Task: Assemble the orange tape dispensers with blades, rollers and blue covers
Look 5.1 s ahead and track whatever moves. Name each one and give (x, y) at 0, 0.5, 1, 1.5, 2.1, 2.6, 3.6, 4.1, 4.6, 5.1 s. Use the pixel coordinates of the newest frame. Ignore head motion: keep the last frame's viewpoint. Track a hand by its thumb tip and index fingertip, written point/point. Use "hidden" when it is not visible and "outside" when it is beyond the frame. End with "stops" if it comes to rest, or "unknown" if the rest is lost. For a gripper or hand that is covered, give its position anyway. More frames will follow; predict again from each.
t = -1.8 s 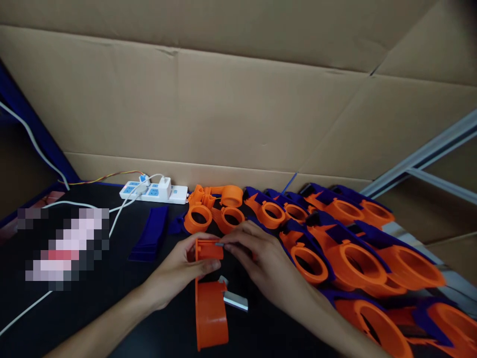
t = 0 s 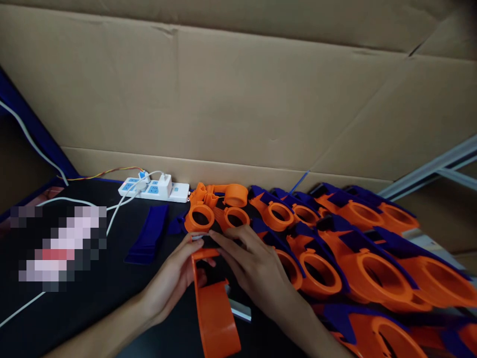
orange tape dispenser frame: (213, 303) (213, 302) (209, 304) (206, 306) (154, 273) (172, 283) (175, 310) (184, 302) (196, 307) (192, 306)
black roller: (209, 242) (205, 247) (203, 245) (201, 246) (158, 210) (181, 221) (199, 245) (197, 239) stops
small blue side cap: hidden hidden hidden hidden hidden (214, 229) (217, 250) (217, 242) (213, 243) (211, 243)
left hand: (202, 239)/(211, 233) (213, 250)/(213, 239) (209, 242)/(208, 233) (213, 248)/(210, 236) (156, 201)/(173, 216) (178, 211)/(183, 233) (200, 228)/(211, 247) (196, 226)/(204, 244) (204, 246)/(207, 236) (205, 249)/(203, 242)
right hand: (225, 248)/(210, 232) (222, 251)/(216, 251) (229, 253)/(219, 258) (224, 256)/(216, 260) (181, 287)/(174, 280) (219, 226)/(209, 218) (221, 259)/(211, 240) (223, 257)/(217, 230) (220, 253)/(213, 229) (218, 251)/(211, 230)

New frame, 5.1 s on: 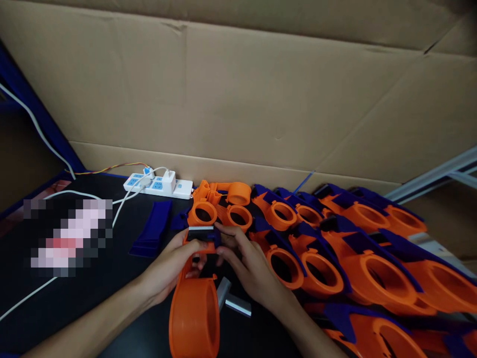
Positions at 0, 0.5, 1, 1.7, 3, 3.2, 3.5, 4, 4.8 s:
orange tape dispenser frame: (195, 298) (193, 298) (197, 303) (224, 287) (197, 297) (191, 335) (201, 356) (194, 339) (200, 271)
serrated metal blade: (201, 229) (201, 229) (203, 230) (210, 219) (187, 221) (190, 260) (209, 297) (201, 272) hidden
black roller: (199, 236) (198, 236) (201, 238) (212, 229) hidden hidden hidden hidden hidden
small blue side cap: (214, 239) (213, 241) (216, 243) (229, 235) (174, 243) (174, 293) (185, 327) (180, 308) (189, 230)
blue curved cover: (152, 228) (152, 228) (152, 228) (152, 228) (152, 228) (152, 228) (152, 228) (166, 204) (220, 238)
left hand: (208, 245)/(206, 238) (206, 242)/(204, 238) (208, 246)/(207, 238) (202, 244)/(221, 228) (176, 229)/(208, 224) (178, 298)/(214, 255) (198, 336)/(237, 300) (185, 303)/(231, 267) (186, 217)/(201, 209)
right hand: (220, 247)/(214, 226) (218, 253)/(213, 231) (222, 256)/(215, 232) (235, 240)/(230, 238) (202, 279)/(191, 277) (203, 267)/(191, 260) (173, 249)/(152, 235) (174, 206)/(172, 199) (209, 238)/(211, 206)

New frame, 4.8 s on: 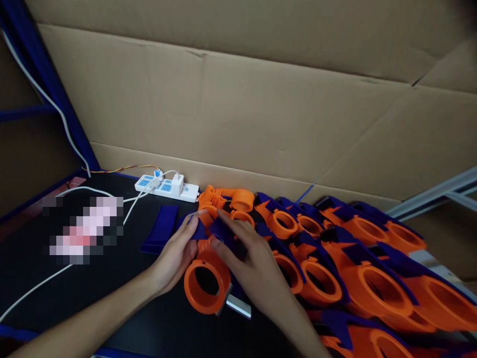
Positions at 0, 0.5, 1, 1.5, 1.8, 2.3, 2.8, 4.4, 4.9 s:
orange tape dispenser frame: (207, 266) (224, 251) (235, 239) (234, 238) (233, 238) (218, 237) (215, 250) (310, 212) (312, 214)
serrated metal blade: hidden hidden (192, 226) (190, 225) (190, 227) (185, 233) (193, 251) hidden hidden
small blue side cap: (198, 229) (200, 235) (203, 239) (201, 237) (202, 238) (196, 256) (203, 277) hidden hidden
blue curved cover: (227, 237) (234, 229) (239, 223) (235, 226) (234, 227) (231, 242) (237, 254) (297, 196) (292, 193)
left hand: (196, 216)/(209, 211) (199, 224)/(201, 210) (202, 234)/(196, 211) (203, 231)/(196, 211) (210, 243)/(196, 212) (212, 260)/(196, 210) (223, 281)/(207, 227) (213, 233)/(219, 232) (214, 236)/(221, 240)

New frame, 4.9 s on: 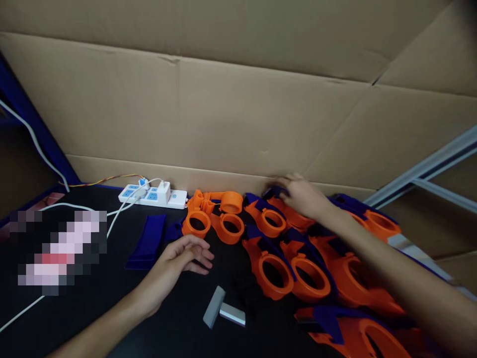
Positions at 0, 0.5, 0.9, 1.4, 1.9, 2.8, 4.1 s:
orange tape dispenser frame: (225, 202) (231, 194) (215, 233) (181, 276) (184, 279) (192, 317) (166, 293)
serrated metal blade: (233, 314) (233, 314) (233, 314) (233, 314) (227, 311) (219, 253) (193, 223)
left hand: (201, 244)/(209, 246) (202, 245)/(209, 249) (188, 232)/(195, 215) (178, 224)/(196, 223) (190, 229)/(197, 228) (217, 267)/(221, 256) (183, 227)/(205, 232)
right hand: (272, 192)/(261, 183) (242, 199)/(237, 184) (239, 243)/(229, 225) (227, 288)/(211, 286) (238, 314)/(234, 316) (229, 254)/(226, 258) (263, 283)/(239, 277)

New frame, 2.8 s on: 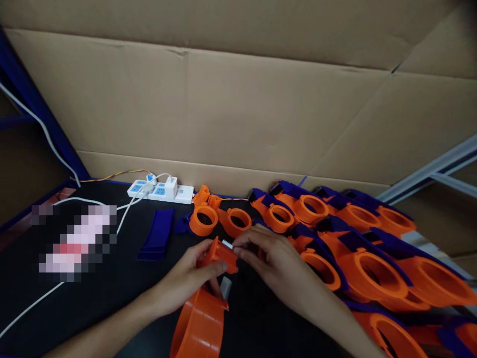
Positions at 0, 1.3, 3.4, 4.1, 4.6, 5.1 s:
orange tape dispenser frame: (204, 306) (176, 282) (177, 282) (172, 270) (184, 276) (181, 289)
serrated metal blade: (229, 246) (203, 216) (185, 211) (160, 208) (185, 213) (198, 221)
black roller: hidden hidden (191, 218) (169, 212) (191, 218) (203, 229)
small blue side cap: hidden hidden hidden (201, 225) (208, 222) (220, 232)
left hand: (227, 260)/(229, 250) (192, 220)/(214, 225) (186, 216)/(204, 223) (170, 212)/(183, 209) (190, 218)/(200, 220) (199, 225)/(211, 228)
right hand: (239, 247)/(235, 251) (271, 277)/(246, 271) unknown

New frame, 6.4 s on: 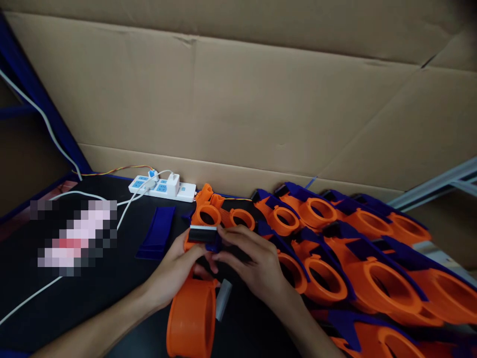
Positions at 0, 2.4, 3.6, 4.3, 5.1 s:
orange tape dispenser frame: (192, 300) (196, 307) (193, 269) (217, 257) (202, 252)
serrated metal blade: (203, 228) (186, 224) hidden hidden (178, 244)
small blue side cap: (213, 242) (167, 250) (184, 214) (187, 221) (186, 273)
blue curved cover: (157, 232) hidden (239, 222) (225, 230) (227, 262)
left hand: (212, 245)/(211, 237) (162, 238)/(199, 230) (182, 210)/(204, 224) (193, 223)/(194, 214) (205, 281)/(201, 218)

